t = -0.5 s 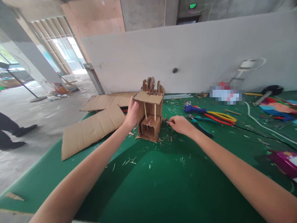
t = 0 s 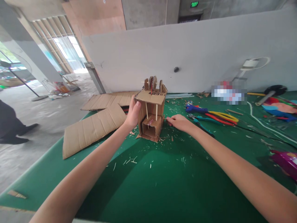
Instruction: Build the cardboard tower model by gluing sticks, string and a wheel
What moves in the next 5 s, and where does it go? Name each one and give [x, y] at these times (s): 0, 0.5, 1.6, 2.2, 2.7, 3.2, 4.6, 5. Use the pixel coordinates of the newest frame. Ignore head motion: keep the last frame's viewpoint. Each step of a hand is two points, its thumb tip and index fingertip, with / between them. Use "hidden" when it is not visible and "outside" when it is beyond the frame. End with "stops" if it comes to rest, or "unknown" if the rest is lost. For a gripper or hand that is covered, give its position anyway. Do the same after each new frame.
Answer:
cardboard tower model: hidden hidden [141, 109] [137, 106] [137, 109] [138, 112] [144, 108] [150, 108]
right hand: [167, 117]/[170, 125] [167, 122]/[166, 120] [167, 125]/[162, 124] [168, 124]/[163, 118] [163, 128]/[160, 124] [166, 128]/[159, 125] [166, 123]/[164, 120] [167, 124]/[163, 120]

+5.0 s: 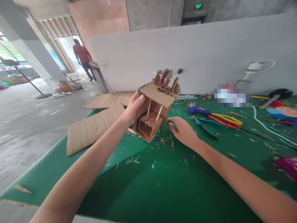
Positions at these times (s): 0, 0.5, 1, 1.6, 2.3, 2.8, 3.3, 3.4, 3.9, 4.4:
cardboard tower model: [155, 108] [153, 107] [151, 107] [148, 107] [142, 109] [141, 117] [152, 105] [153, 105] [158, 105] [160, 104]
small round cardboard wheel: hidden hidden hidden hidden [167, 128] [170, 152] [151, 134] [151, 133] [149, 128] [149, 127]
right hand: [171, 125]/[167, 121] [169, 128]/[164, 122] [170, 128]/[165, 122] [170, 127]/[166, 122] [176, 118]/[171, 115] [168, 130]/[166, 129] [171, 125]/[172, 124] [171, 125]/[172, 125] [173, 127]/[170, 129] [171, 128]/[169, 130]

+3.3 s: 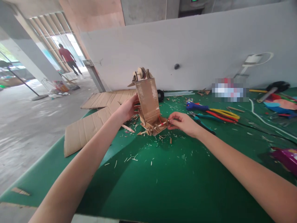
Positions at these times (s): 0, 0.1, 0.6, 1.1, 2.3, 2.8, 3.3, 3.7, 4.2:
cardboard tower model: [148, 102] [149, 102] [155, 102] [157, 101] stops
small round cardboard wheel: [148, 131] [148, 131] [146, 125] [147, 124] [146, 125] [145, 125] [144, 126] [138, 122] [143, 122]
left hand: [140, 94]/[145, 99] [140, 92]/[146, 97] [144, 100]/[149, 99] [145, 128]/[147, 121] [144, 128]/[147, 122] [143, 128]/[146, 122] [142, 128]/[146, 122] [137, 127]/[141, 121] [143, 126]/[144, 118]
right hand: [168, 121]/[169, 121] [168, 122]/[169, 121] [170, 124]/[168, 126] stops

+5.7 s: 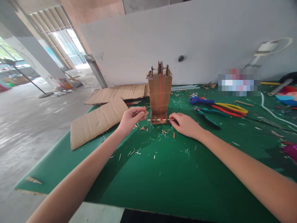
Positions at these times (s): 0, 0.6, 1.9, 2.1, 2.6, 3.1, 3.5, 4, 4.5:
blue hot glue gun: [200, 101] [197, 100] [215, 82] [208, 85] [180, 117] [178, 120] stops
small round cardboard wheel: [144, 114] [143, 112] [151, 118] [151, 118] [151, 118] [153, 119] stops
left hand: [144, 113]/[146, 110] [139, 114]/[140, 107] [146, 119]/[147, 120] [145, 119]/[146, 120] [147, 121]/[146, 122] [149, 122]/[148, 124] stops
right hand: [172, 121]/[170, 122] [201, 99]/[201, 94] [211, 91]/[210, 91] [203, 97]/[205, 97] [178, 130]/[180, 129] [176, 132]/[177, 132] stops

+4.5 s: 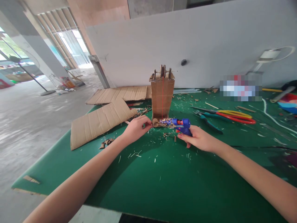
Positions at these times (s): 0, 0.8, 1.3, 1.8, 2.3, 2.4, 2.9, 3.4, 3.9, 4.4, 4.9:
blue hot glue gun: [179, 124] [180, 125] [180, 125] [180, 125] [179, 126] [179, 126] [180, 124] [181, 124] [190, 110] [192, 110] [195, 113]
small round cardboard wheel: [155, 122] [155, 123] [155, 124] [155, 124] [155, 123] [155, 123] [155, 123] [155, 123] [143, 118] [142, 121] [146, 122]
left hand: [150, 125]/[150, 127] [150, 126]/[150, 127] [149, 125]/[151, 126] [149, 125]/[151, 126] [149, 125]/[150, 126] [150, 125]/[150, 126] [150, 126]/[150, 126] [150, 126]/[150, 127] [137, 120]/[143, 118] [137, 120]/[142, 120] [141, 121]/[145, 121]
right hand: [176, 137]/[178, 136] [178, 136]/[179, 137] [178, 136]/[179, 137] [177, 137]/[179, 138] [177, 137]/[177, 136] [177, 138]/[178, 137] [177, 136]/[179, 136] [178, 135]/[180, 136] [193, 118]/[190, 111] [199, 115]/[199, 107] [174, 124]/[170, 121]

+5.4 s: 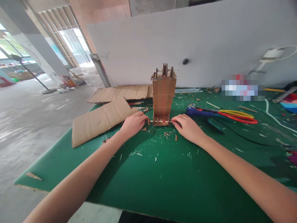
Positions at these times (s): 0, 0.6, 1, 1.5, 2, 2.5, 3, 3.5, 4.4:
left hand: [144, 120]/[147, 120] [144, 119]/[147, 119] [145, 119]/[147, 119] [143, 120]/[148, 117] [153, 123]/[154, 115] [151, 123]/[154, 115] [141, 119]/[147, 113] [144, 118]/[148, 117] [146, 122]/[149, 117]

